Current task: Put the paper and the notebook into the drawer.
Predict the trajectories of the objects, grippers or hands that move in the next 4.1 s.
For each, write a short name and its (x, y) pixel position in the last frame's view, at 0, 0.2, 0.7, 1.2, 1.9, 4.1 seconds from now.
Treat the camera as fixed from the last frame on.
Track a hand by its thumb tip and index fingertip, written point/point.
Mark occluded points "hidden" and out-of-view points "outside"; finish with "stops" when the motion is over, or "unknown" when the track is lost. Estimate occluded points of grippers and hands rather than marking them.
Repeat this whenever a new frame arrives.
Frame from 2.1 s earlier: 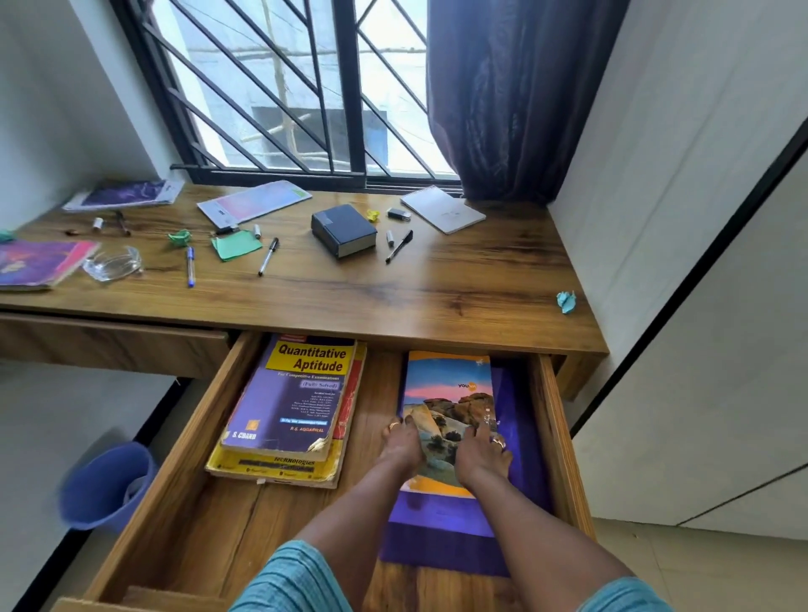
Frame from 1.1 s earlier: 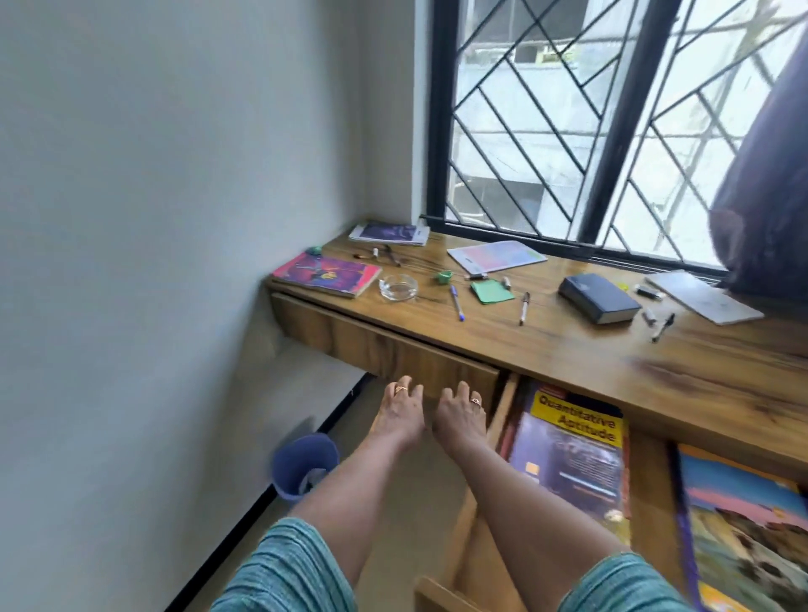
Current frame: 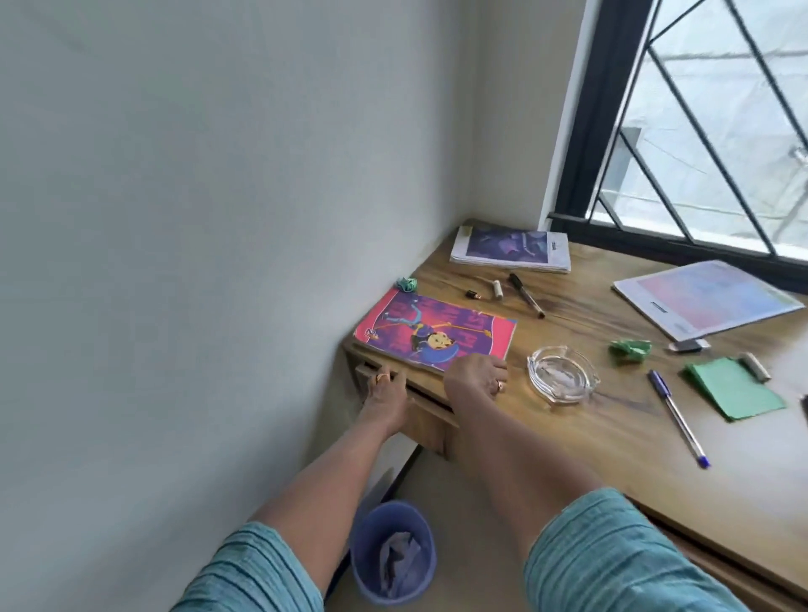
book with pink cartoon and green bicycle covers: (434, 332) (433, 337) (426, 339) (427, 377) (506, 365) hidden
left hand: (410, 397)/(402, 377) (404, 383)/(399, 356) (395, 384)/(396, 353) (410, 386)/(440, 366) (465, 354)/(469, 314) unknown
right hand: (473, 369)/(506, 371) (480, 363)/(500, 375) (461, 370)/(460, 367) (484, 411)/(480, 413) (530, 447)/(529, 447) unknown

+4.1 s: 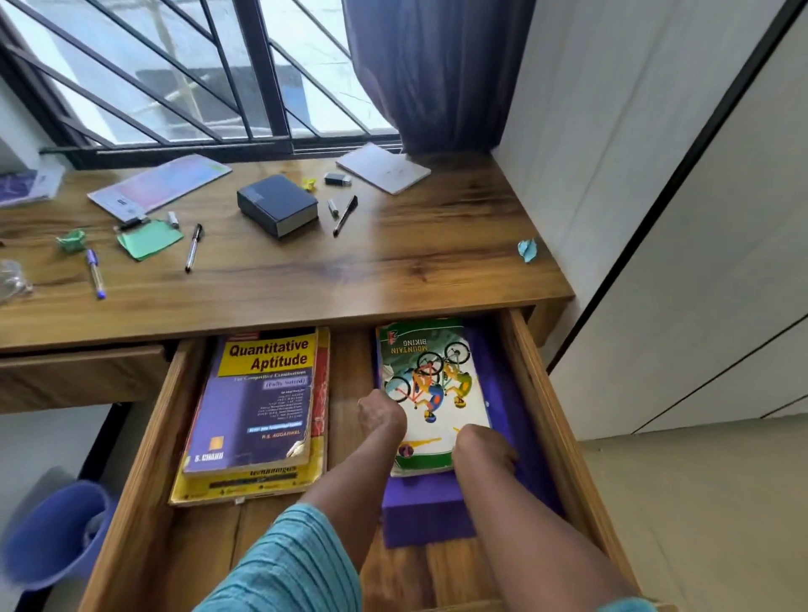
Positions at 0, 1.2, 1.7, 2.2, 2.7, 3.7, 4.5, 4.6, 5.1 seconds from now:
pastel pink and blue notebook: (159, 185) (159, 185) (159, 185) (159, 185) (159, 185) (161, 189) (117, 147) (104, 157) (80, 165)

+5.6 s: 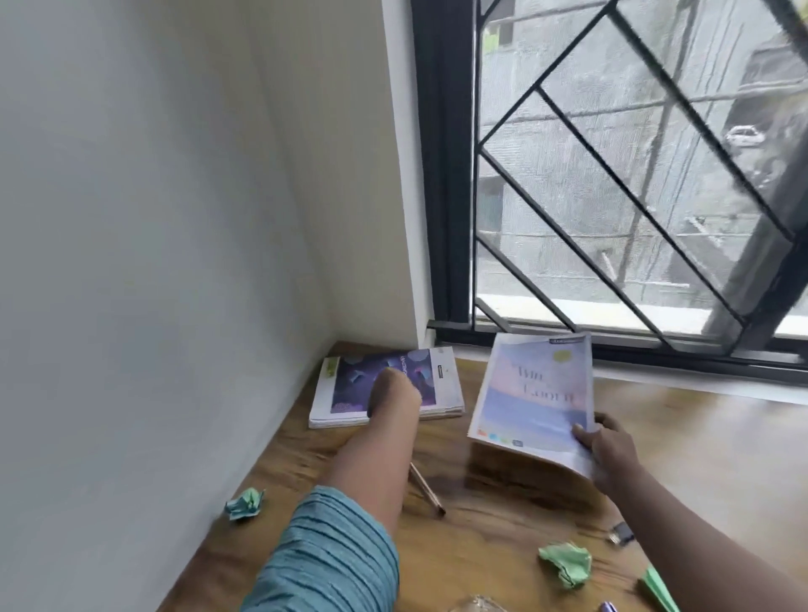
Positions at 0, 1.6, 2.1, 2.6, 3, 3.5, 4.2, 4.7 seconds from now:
pastel pink and blue notebook: (535, 400) (446, 506) outside outside hidden hidden hidden hidden
dark purple notebook with white border: (385, 385) hidden outside outside hidden outside outside outside
right hand: (573, 436)/(579, 420) (507, 606)/(511, 570) outside unknown

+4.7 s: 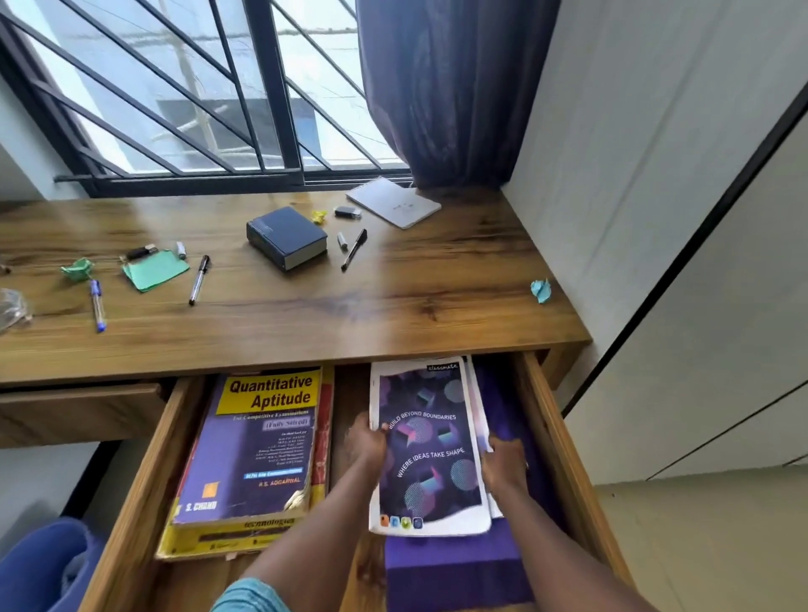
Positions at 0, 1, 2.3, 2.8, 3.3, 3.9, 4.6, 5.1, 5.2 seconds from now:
dark purple notebook with white border: (427, 445) (444, 444) hidden hidden (444, 483) stops
spiral notepad with black cover and white back: (394, 202) (394, 202) (395, 204) (409, 225) (431, 239) (382, 303) (438, 448) (437, 414) (437, 419)
left hand: (384, 426)/(371, 417) (390, 415)/(385, 418) (396, 229)/(390, 224) (403, 235)/(392, 236) (413, 262)/(413, 264) (376, 315)/(377, 317) (415, 468)/(414, 472) (442, 491)/(393, 427) (444, 496)/(398, 435)
right hand: (492, 453)/(488, 437) (476, 432)/(475, 413) (397, 222)/(404, 218) (433, 227)/(457, 226) (441, 245)/(458, 240) (371, 375)/(381, 333) (455, 539)/(482, 438) (470, 476)/(474, 423) (473, 480)/(475, 426)

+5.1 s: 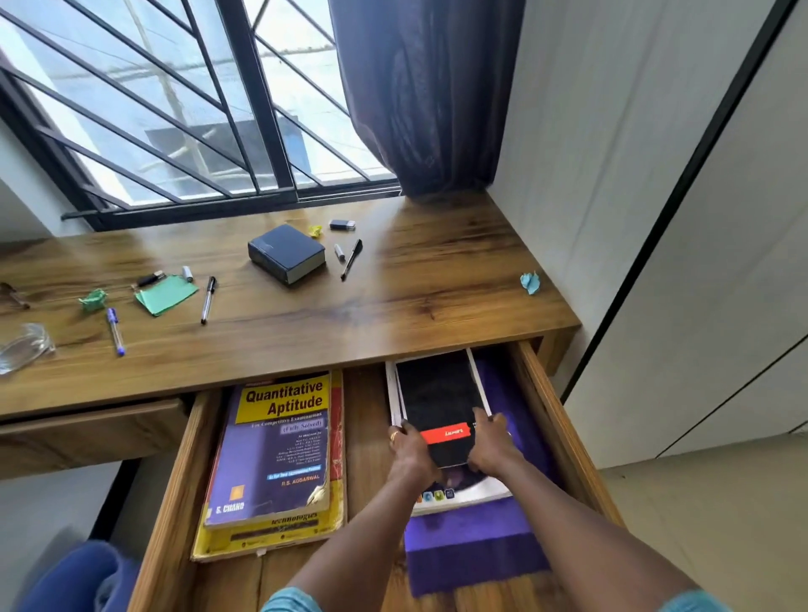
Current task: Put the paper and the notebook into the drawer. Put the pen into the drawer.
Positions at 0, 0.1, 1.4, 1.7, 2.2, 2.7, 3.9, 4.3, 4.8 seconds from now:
thick dark blue book: (287, 254) (287, 254) (280, 249) (284, 255) (282, 317) (351, 458) (502, 587) (495, 606) hidden
left hand: (452, 477)/(402, 422) (454, 481)/(407, 430) (282, 270)/(273, 278) (281, 271)/(271, 281) (289, 328)/(295, 331) (357, 489)/(358, 479) (461, 597)/(450, 602) (450, 563)/(441, 581) (256, 438)/(272, 437)
right hand: (477, 461)/(477, 412) (480, 465)/(478, 415) (296, 254)/(315, 242) (292, 265)/(318, 260) (306, 321)/(317, 315) (376, 466)/(376, 461) (529, 530)/(536, 528) (510, 506)/(511, 489) (345, 409)/(350, 403)

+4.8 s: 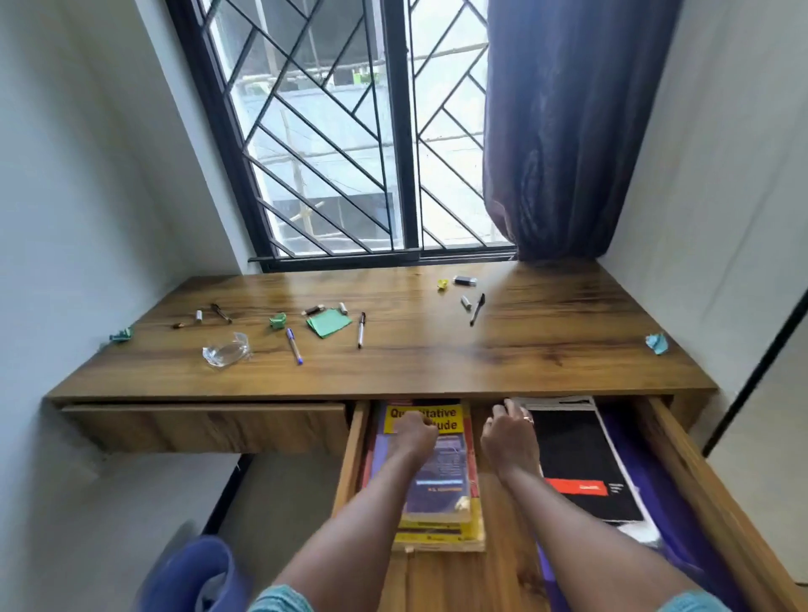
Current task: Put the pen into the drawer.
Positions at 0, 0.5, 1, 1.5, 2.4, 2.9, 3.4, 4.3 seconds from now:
black-capped pen: (361, 329) (361, 329) (363, 325) (392, 369) (399, 591) (393, 588) outside hidden
black pen: (477, 309) (477, 309) (481, 312) (490, 370) (424, 590) (423, 590) outside hidden
left hand: (428, 434)/(436, 437) (376, 339)/(363, 342) (357, 329)/(357, 334) (393, 381)/(385, 386) (379, 598)/(381, 597) (369, 592)/(371, 590) (338, 498)/(335, 500) (207, 352)/(211, 356)
right hand: (498, 424)/(498, 422) (463, 340)/(468, 334) (479, 317)/(479, 322) (486, 391)/(494, 393) outside (414, 607)/outside (376, 499)/(380, 502) (271, 362)/(279, 360)

